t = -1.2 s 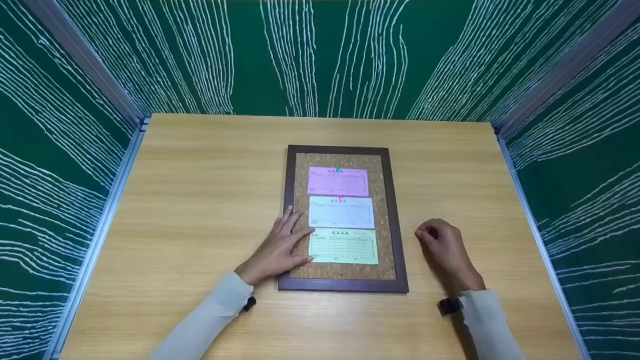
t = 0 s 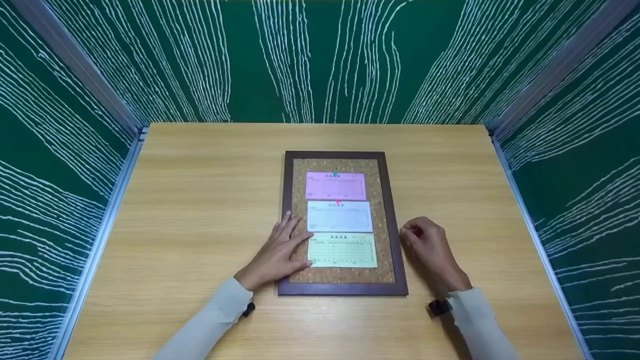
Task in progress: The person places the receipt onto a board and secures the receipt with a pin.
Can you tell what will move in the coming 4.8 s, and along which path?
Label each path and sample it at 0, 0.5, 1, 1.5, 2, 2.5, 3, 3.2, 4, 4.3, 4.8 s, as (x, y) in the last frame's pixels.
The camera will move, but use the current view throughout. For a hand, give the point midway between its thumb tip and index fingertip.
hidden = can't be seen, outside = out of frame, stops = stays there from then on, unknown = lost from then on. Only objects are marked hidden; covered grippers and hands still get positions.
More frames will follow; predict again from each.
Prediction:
small push pin: (401, 231) (395, 231) (386, 229) (379, 230) (376, 231) (367, 231) (360, 234) (358, 234) (351, 236) (349, 236) (346, 236)
right hand: (415, 228) (408, 228) (401, 228) (396, 229) (389, 230) (380, 229) (373, 229) (371, 229) (364, 231) (362, 232) (359, 233)

